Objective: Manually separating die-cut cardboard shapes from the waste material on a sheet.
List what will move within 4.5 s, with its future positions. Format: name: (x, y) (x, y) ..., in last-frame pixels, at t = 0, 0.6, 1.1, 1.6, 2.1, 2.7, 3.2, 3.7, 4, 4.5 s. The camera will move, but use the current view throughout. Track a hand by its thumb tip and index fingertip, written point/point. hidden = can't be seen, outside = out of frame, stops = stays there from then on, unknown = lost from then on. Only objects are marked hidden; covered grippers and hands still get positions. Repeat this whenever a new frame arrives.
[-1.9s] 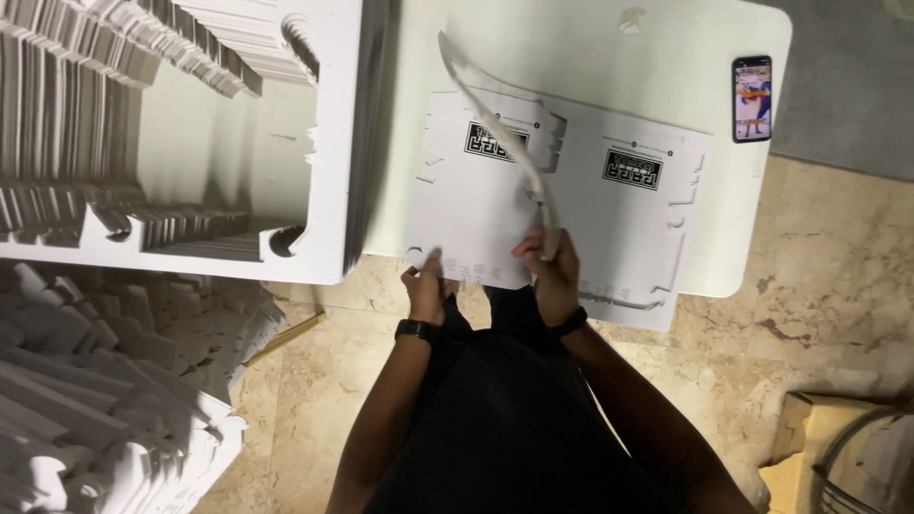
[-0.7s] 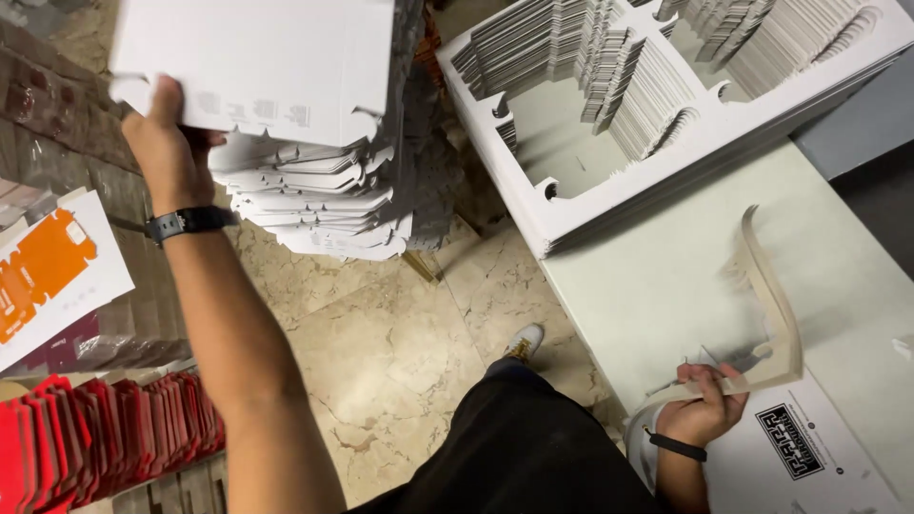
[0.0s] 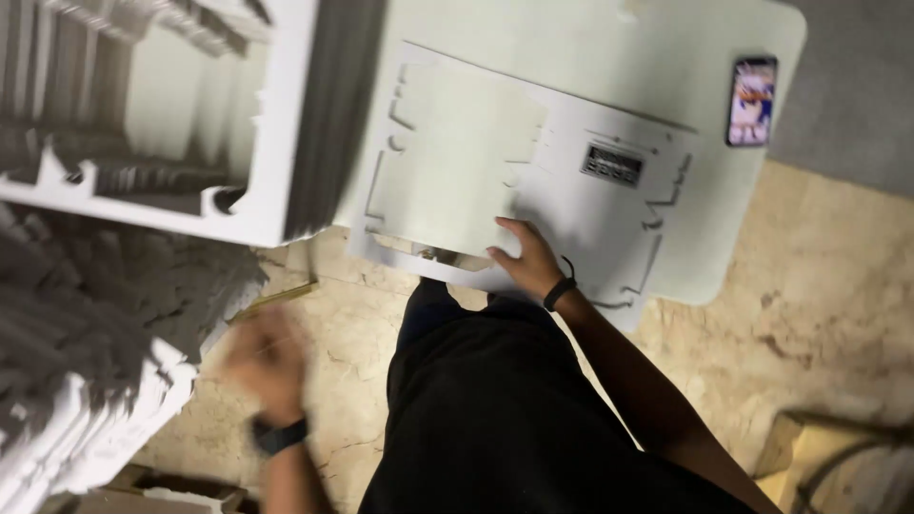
white cardboard waste frame: (521, 186) (529, 190) (540, 195) (550, 191) (558, 180) stops
white printed cardboard cutout: (597, 207) (597, 207) (621, 211) (625, 203) (630, 197) (630, 195) (626, 198) (620, 204) stops
left hand: (266, 320)/(273, 325) (539, 227)/(519, 212) (550, 222)/(527, 224) (563, 206)/(535, 203) (555, 191)/(544, 199) (548, 185)/(532, 190) (561, 179)/(548, 189) (557, 179)/(546, 192) (560, 180)/(535, 185) (556, 182)/(534, 206)
right hand: (492, 255)/(499, 220) (605, 282)/(607, 272) (568, 239)/(574, 252) (570, 217)/(576, 237) (577, 161)/(573, 189) (575, 178)/(582, 198) (574, 179)/(580, 189) (571, 185)/(571, 192) (573, 182)/(573, 189) (579, 185)/(578, 199)

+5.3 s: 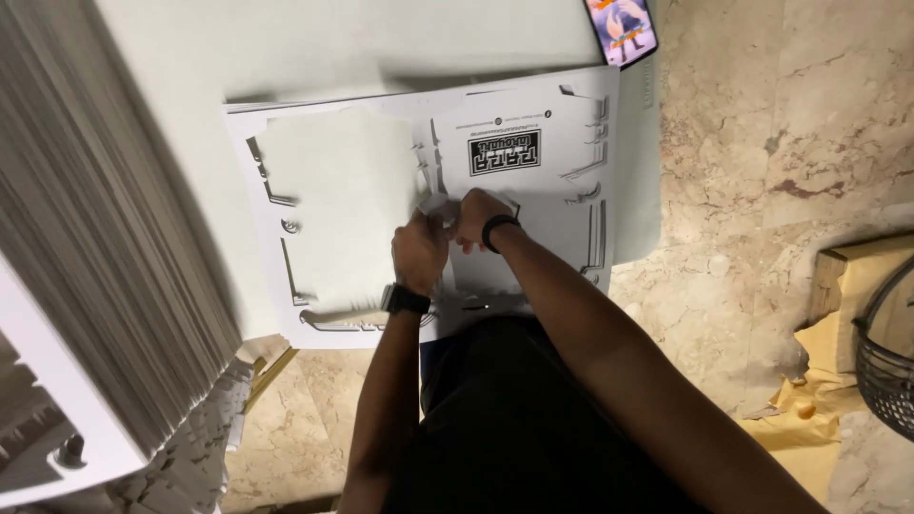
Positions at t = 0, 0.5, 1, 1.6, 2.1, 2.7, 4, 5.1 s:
white cardboard waste frame: (433, 214) (437, 210) (432, 205) (426, 218) (434, 238) (429, 218) (425, 208) (429, 215)
left hand: (436, 223)/(433, 227) (438, 239)/(434, 238) (453, 206)/(439, 220) (445, 242)/(424, 224) (542, 275)/(561, 242) (297, 247)/(266, 198) (285, 245)/(263, 208) (249, 273)/(236, 227)
right hand: (456, 240)/(458, 244) (448, 226)/(450, 233) (568, 260)/(573, 251) (581, 277)/(593, 279) (590, 300)/(607, 287) (579, 285)/(610, 266) (577, 296)/(613, 262) (597, 211)/(589, 146)

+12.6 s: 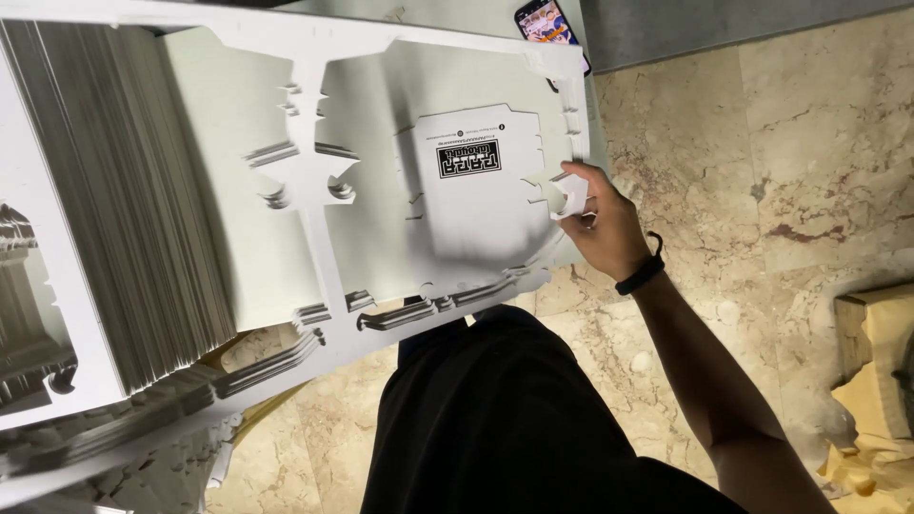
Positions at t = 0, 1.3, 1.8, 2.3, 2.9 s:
white cardboard waste frame: (307, 178) outside outside (27, 205) outside

